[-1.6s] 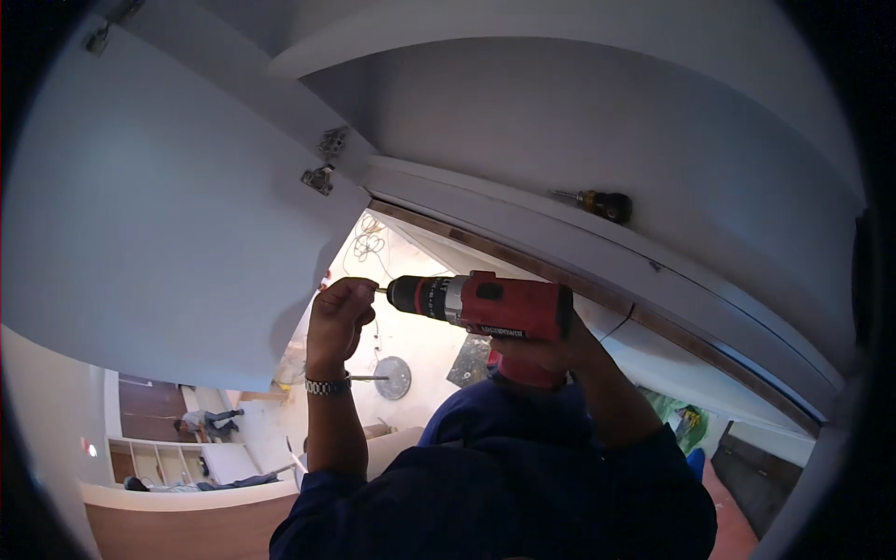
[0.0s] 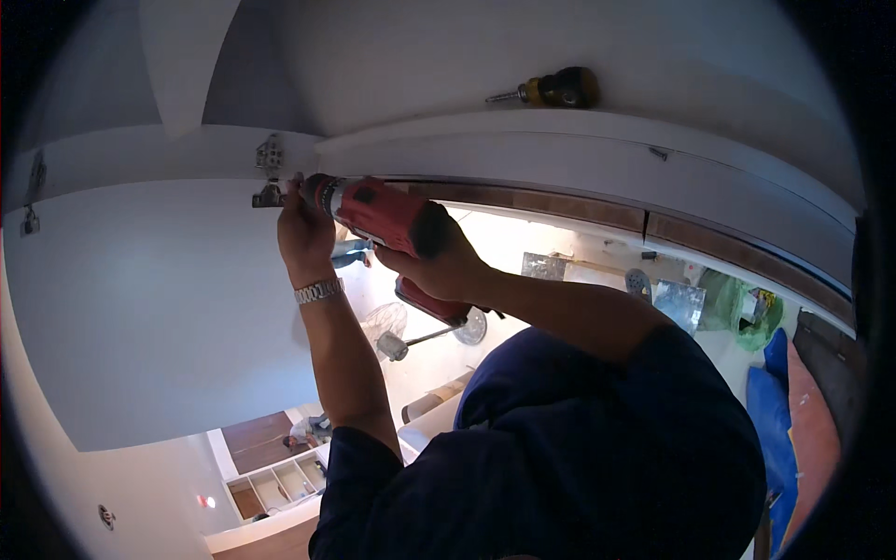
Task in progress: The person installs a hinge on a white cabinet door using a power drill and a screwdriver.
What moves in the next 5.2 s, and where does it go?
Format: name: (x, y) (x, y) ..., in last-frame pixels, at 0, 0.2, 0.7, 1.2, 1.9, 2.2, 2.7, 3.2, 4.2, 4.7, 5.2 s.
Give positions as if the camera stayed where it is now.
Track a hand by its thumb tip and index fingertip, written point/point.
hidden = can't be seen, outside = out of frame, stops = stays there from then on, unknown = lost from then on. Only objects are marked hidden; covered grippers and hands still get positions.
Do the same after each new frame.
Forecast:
red and black cordless drill: (378, 217) (378, 210) (374, 217) (359, 169) (340, 157) (341, 157) (342, 155) (337, 154) (356, 124) (355, 122) (367, 115)
left hand: (291, 182)/(303, 171) (297, 177)/(308, 165) (291, 184)/(298, 171) (277, 170)/(284, 161) (391, 288)/(400, 292) (427, 311)/(434, 316) (446, 315)/(453, 319) (438, 311)/(445, 316) outside outside outside
right hand: (386, 253)/(393, 215) (372, 250)/(382, 207) (368, 251)/(375, 218) (349, 210)/(349, 181) (330, 193)/(337, 176) (331, 192)/(341, 177) (335, 193)/(339, 176) (332, 193)/(339, 177) (373, 160)/(380, 142) (373, 160)/(379, 143) (388, 156)/(397, 148)

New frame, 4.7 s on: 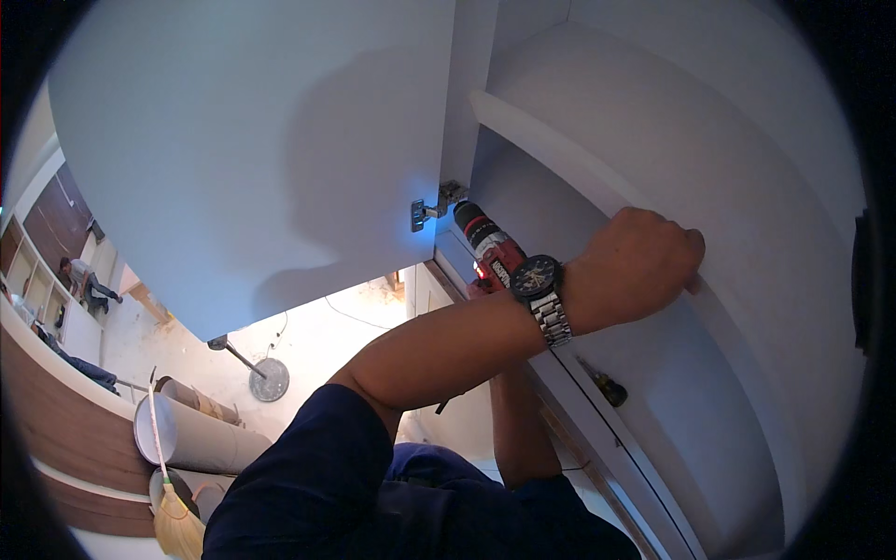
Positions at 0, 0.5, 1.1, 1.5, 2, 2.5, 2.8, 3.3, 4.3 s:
red and black cordless drill: (494, 251) (491, 249) (486, 237) (506, 317) (477, 346) (500, 351) (501, 349) (513, 348) (562, 323)
left hand: (690, 275)/(674, 255) (689, 274)/(675, 252) (684, 288)/(676, 251) (347, 408)/(342, 409) (340, 285)/(350, 271) (366, 255)/(383, 244) (379, 247)/(393, 240) (392, 227)/(413, 221) (431, 197)/(451, 174)
right hand: (471, 280)/(483, 276) (467, 282)/(473, 283) (512, 269)/(489, 262) (475, 347)/(478, 324) (458, 388)/(457, 352) (473, 383)/(476, 350) (475, 383)/(480, 347) (480, 377)/(487, 344) (515, 363)/(528, 318)

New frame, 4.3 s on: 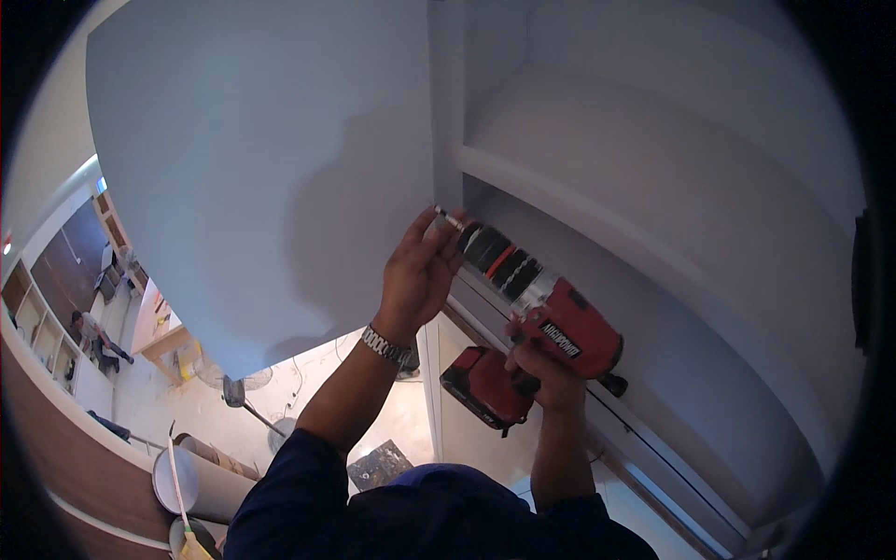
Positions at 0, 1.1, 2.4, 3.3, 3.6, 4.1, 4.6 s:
red and black cordless drill: (553, 311) outside outside outside outside outside (758, 270)
left hand: (430, 224)/(444, 205) (529, 204)/(532, 173) (534, 212)/(527, 181) (533, 218)/(526, 189) (531, 218)/(526, 190) (539, 215)/(528, 185) (577, 194)/(564, 166)
right hand: (519, 352)/(524, 312) outside outside (499, 3)/(498, 2) (487, 2)/(491, 3) outside (761, 218)/(737, 173)

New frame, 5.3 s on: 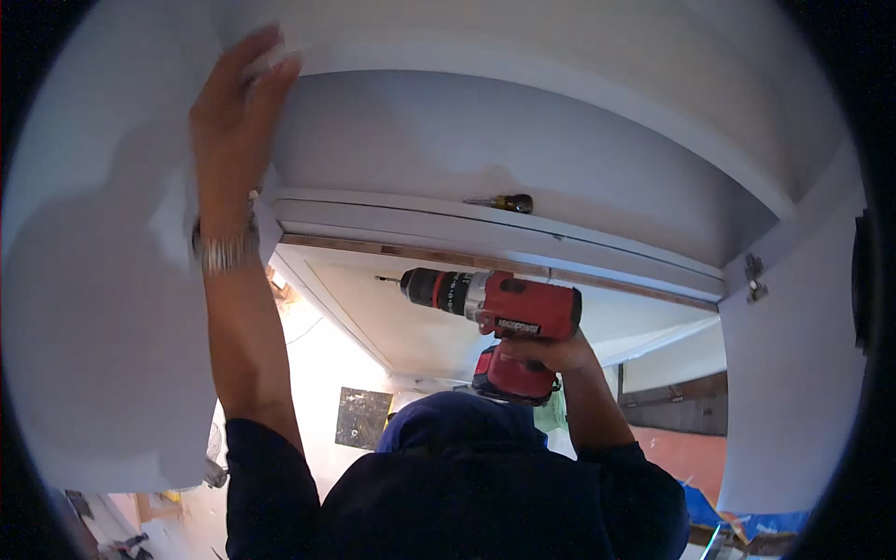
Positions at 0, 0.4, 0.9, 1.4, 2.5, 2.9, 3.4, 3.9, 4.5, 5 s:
red and black cordless drill: (507, 305) (381, 327) (378, 351) (328, 388) hidden hidden hidden (379, 459) (385, 464) (389, 473)
left hand: (293, 51)/(276, 38) (437, 378)/(416, 335) (438, 360)/(420, 323) (339, 381)/(341, 369) unknown
right hand: (502, 350)/(497, 306) (406, 366)/(387, 324) (481, 303)/(468, 279) (559, 247)/(561, 241) (568, 255)/(567, 241) (568, 255)/(560, 245) (569, 245)/(568, 243) (543, 203)/(535, 205) (536, 181)/(533, 179) (499, 177)/(494, 171)

